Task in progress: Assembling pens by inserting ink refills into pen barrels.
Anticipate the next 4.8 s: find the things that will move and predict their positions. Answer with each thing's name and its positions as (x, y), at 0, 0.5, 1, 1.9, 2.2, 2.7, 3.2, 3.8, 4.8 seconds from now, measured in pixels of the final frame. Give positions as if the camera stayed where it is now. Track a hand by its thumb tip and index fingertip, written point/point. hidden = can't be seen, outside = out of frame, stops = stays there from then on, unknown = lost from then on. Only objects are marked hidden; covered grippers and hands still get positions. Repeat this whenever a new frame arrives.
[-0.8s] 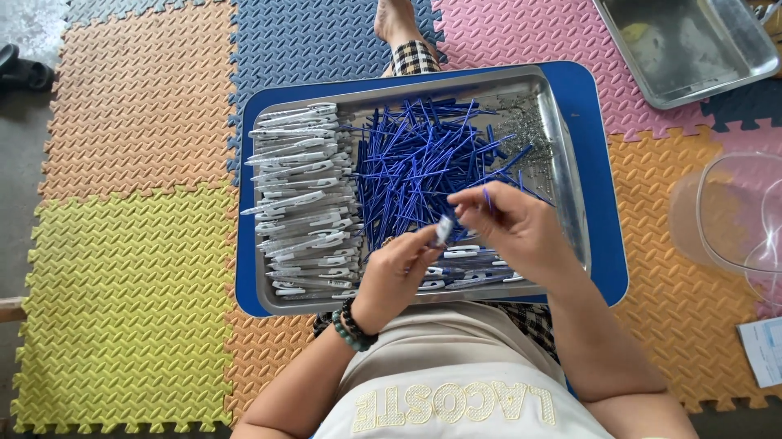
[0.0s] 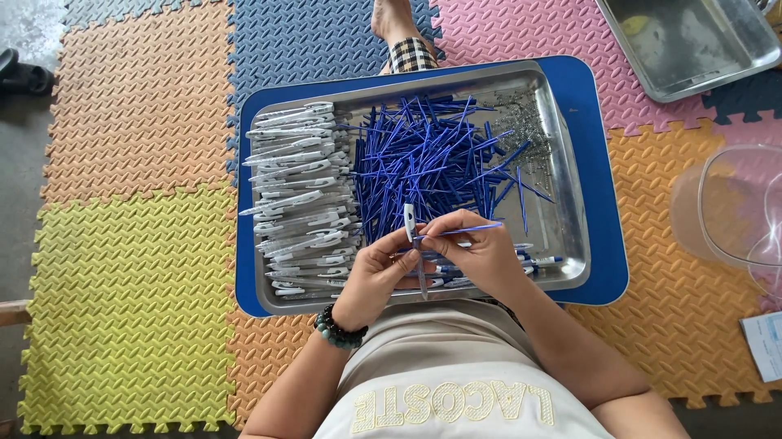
white and clear pen barrel: (417, 250) (417, 249) (417, 245) (422, 267) (422, 274) (415, 278) (400, 273) (384, 284) (293, 185)
blue ink refill: (462, 230) (465, 238) (453, 262) (430, 209) (437, 219) (418, 263) (405, 268) (428, 231) (536, 153)
left hand: (417, 252)/(421, 225) (419, 254)/(417, 225) (414, 252)/(411, 225) (421, 268)/(426, 241) (420, 278)/(429, 251) (414, 279)/(420, 250) (397, 258)/(405, 251) (387, 268)/(397, 264) (289, 205)/(287, 192)
right hand: (426, 240)/(430, 236) (420, 238)/(429, 238) (418, 247)/(421, 242) (429, 210)/(430, 218) (444, 194)/(437, 199) (445, 198)/(439, 192) (431, 223)/(412, 235) (443, 214)/(423, 213) (551, 141)/(526, 145)

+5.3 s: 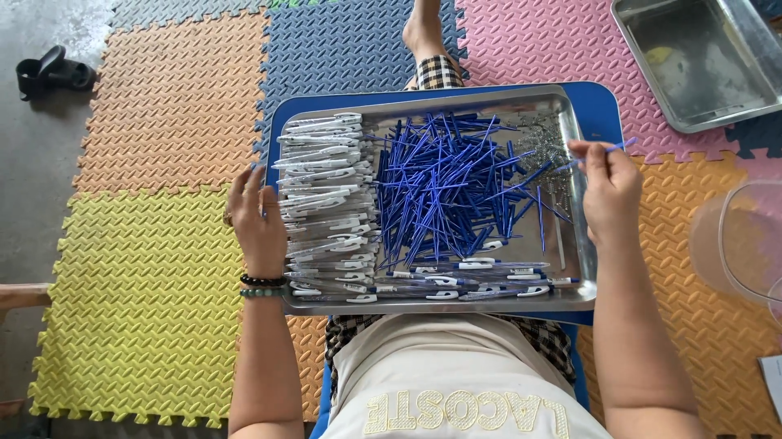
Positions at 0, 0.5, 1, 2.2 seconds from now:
blue ink refill: (595, 155) (605, 210) (499, 243) (573, 224)
assembled pen with white clip and blue tip: (477, 249) (477, 249) (478, 247) (503, 244)
left hand: (272, 189)/(265, 169) (275, 183)/(271, 158) (256, 165)/(261, 142) (219, 153)/(254, 124)
right hand: (591, 147)/(573, 149) (605, 202)/(585, 204) (493, 246)/(490, 238) (532, 242)/(535, 226)

